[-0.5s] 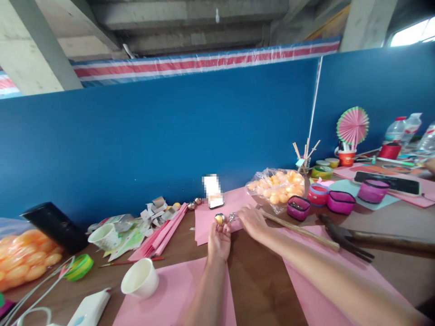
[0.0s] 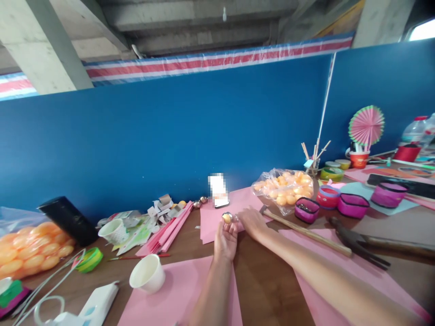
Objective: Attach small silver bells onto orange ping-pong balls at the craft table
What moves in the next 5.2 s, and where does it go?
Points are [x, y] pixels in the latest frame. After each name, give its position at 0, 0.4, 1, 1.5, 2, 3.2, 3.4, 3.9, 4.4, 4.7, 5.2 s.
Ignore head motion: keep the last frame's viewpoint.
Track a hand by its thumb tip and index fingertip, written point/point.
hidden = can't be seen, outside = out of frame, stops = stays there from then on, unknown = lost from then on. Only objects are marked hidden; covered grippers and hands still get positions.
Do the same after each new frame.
orange ping-pong ball with silver bell: [227, 218] [228, 218] [235, 220] [238, 218] [241, 221] stops
left hand: [224, 219]/[227, 216] [225, 218]/[228, 214] [235, 221]/[236, 218] [240, 222]/[240, 217] [239, 223]/[236, 213] stops
right hand: [239, 218]/[241, 221] [246, 218]/[244, 220] [253, 217]/[253, 223] [254, 219]/[249, 217] [254, 219]/[251, 218] [252, 220]/[249, 221] stops

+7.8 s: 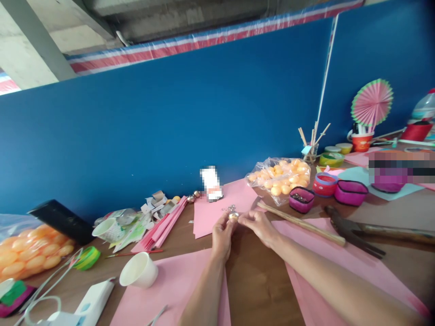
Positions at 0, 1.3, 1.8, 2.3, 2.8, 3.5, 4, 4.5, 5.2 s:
left hand: [234, 219]/[231, 208] [234, 219]/[230, 208] [233, 220]/[230, 209] [235, 220]/[231, 209] [234, 218]/[233, 208] [230, 217]/[235, 211] [234, 218]/[234, 209] [225, 216]/[224, 207] [222, 215]/[222, 208]
right hand: [240, 219]/[240, 220] [240, 219]/[241, 220] [239, 219]/[240, 220] [238, 219]/[240, 219] [240, 217]/[239, 217] [239, 216]/[236, 211] [240, 217]/[236, 210] [240, 210]/[234, 205] [291, 247]/[278, 237]

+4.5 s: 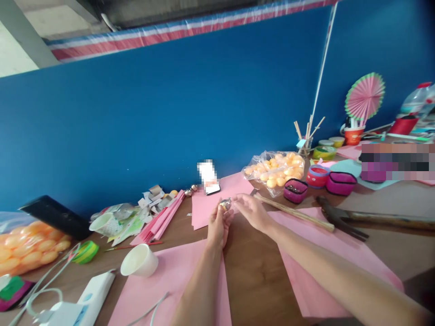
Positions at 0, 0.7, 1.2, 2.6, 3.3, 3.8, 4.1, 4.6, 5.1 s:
small hammer with light wooden handle: [290, 210] [290, 210] [290, 210] hidden [252, 220] [253, 221] [252, 219] [253, 216] [254, 221]
right hand: [237, 202]/[232, 196] [285, 234]/[273, 225] [277, 252]/[266, 228] unknown

